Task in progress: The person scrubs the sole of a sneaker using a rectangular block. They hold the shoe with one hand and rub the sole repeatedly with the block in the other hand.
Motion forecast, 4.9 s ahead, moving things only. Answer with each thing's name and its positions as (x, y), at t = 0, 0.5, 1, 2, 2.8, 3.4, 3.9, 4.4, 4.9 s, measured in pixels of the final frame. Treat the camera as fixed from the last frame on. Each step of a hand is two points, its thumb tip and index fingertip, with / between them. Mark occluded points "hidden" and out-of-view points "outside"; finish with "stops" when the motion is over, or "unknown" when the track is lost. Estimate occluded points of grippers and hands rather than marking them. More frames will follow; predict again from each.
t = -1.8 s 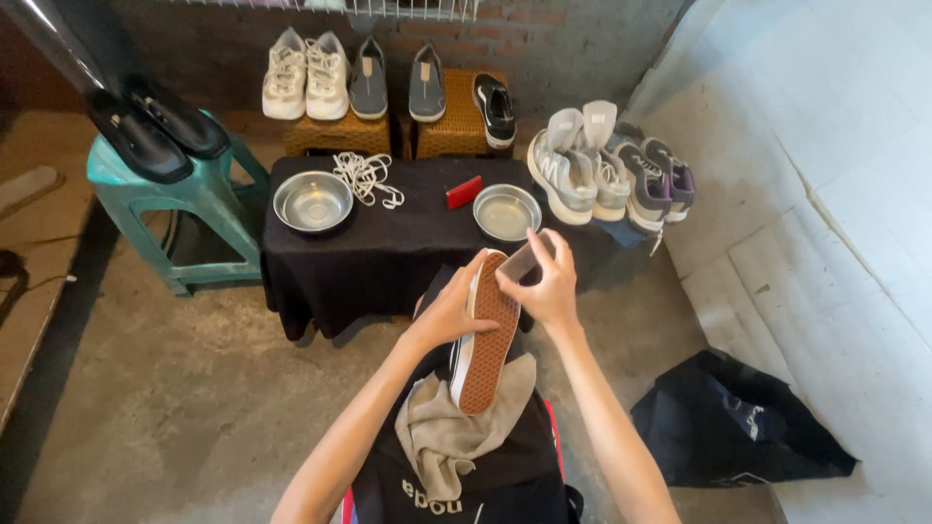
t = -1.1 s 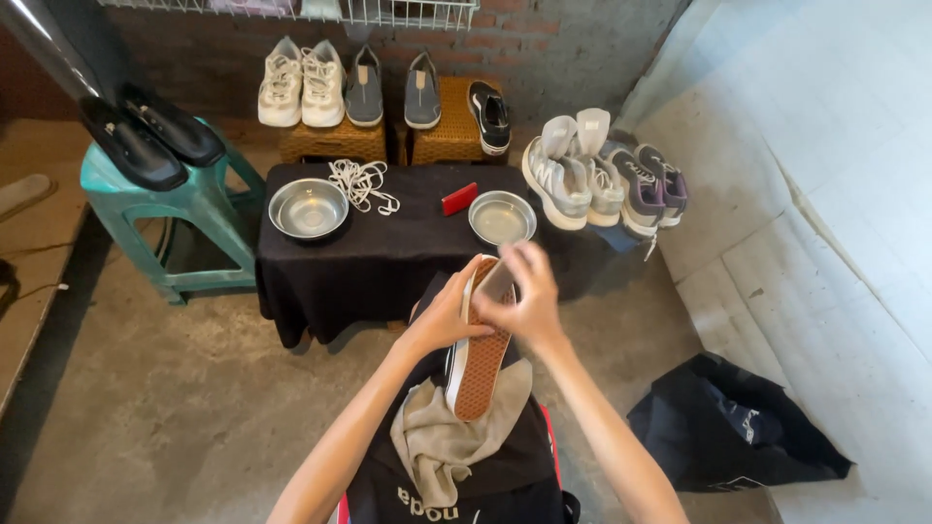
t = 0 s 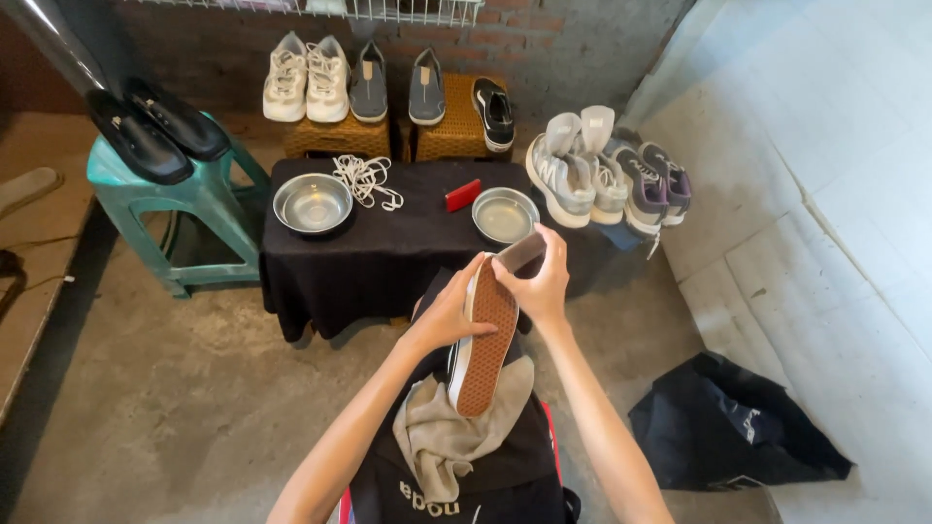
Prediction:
brown rectangular scrubbing block: (520, 253) (499, 282) (523, 291) (521, 283) (509, 270) (499, 290) (515, 279) (520, 278) (497, 304)
right hand: (493, 265)/(538, 226) (476, 300)/(507, 253) (495, 308)/(519, 272) (493, 304)/(514, 271) (481, 292)/(503, 258) (474, 309)/(494, 275) (492, 287)/(519, 258) (496, 289)/(524, 255) (472, 321)/(499, 279)

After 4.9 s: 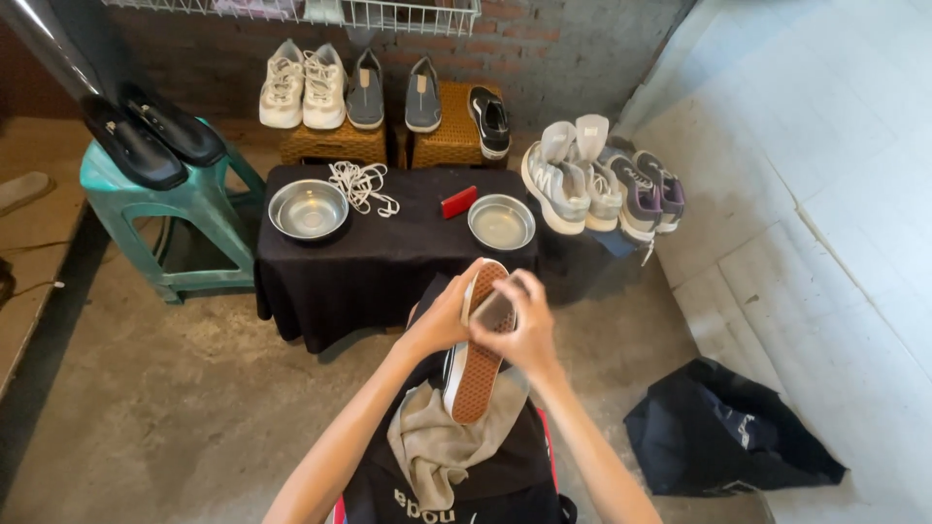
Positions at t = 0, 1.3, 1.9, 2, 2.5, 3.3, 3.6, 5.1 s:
brown rectangular scrubbing block: (494, 309) (519, 282) (498, 304) (496, 300) (511, 292) (493, 303) (503, 307) (518, 276)
left hand: (488, 335)/(480, 257) (491, 340)/(481, 256) (484, 331)/(480, 256) (486, 329)/(483, 254) (490, 337)/(477, 255) (492, 333)/(484, 258) (488, 333)/(484, 257) (506, 343)/(503, 259)
right hand: (469, 326)/(496, 284) (497, 293)/(531, 260) (470, 316)/(511, 278) (468, 317)/(498, 281) (485, 309)/(506, 271) (473, 318)/(496, 278) (473, 322)/(501, 287) (490, 291)/(515, 257)

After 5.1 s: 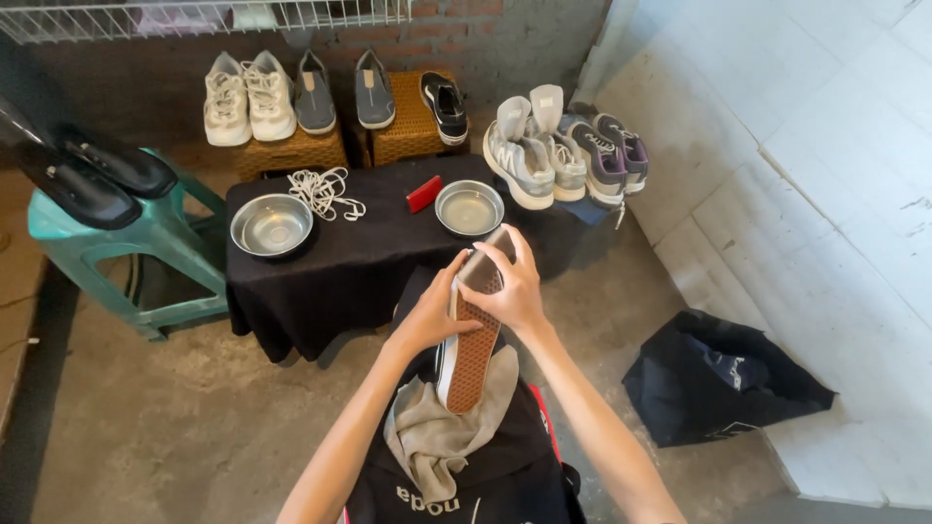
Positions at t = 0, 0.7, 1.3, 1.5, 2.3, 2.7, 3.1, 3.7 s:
brown rectangular scrubbing block: (485, 262) (495, 284) (497, 289) (472, 276) (499, 262) (475, 280) (462, 292) (461, 293)
left hand: (482, 330)/(466, 248) (467, 324)/(446, 243) (470, 326)/(448, 244) (482, 327)/(459, 243) (472, 327)/(454, 247) (475, 323)/(454, 242) (472, 323)/(451, 245) (463, 311)/(454, 249)
right hand: (460, 281)/(478, 244) (475, 304)/(483, 262) (472, 308)/(485, 264) (449, 296)/(467, 247) (477, 279)/(503, 233) (455, 291)/(478, 246) (440, 310)/(462, 258) (444, 310)/(465, 259)

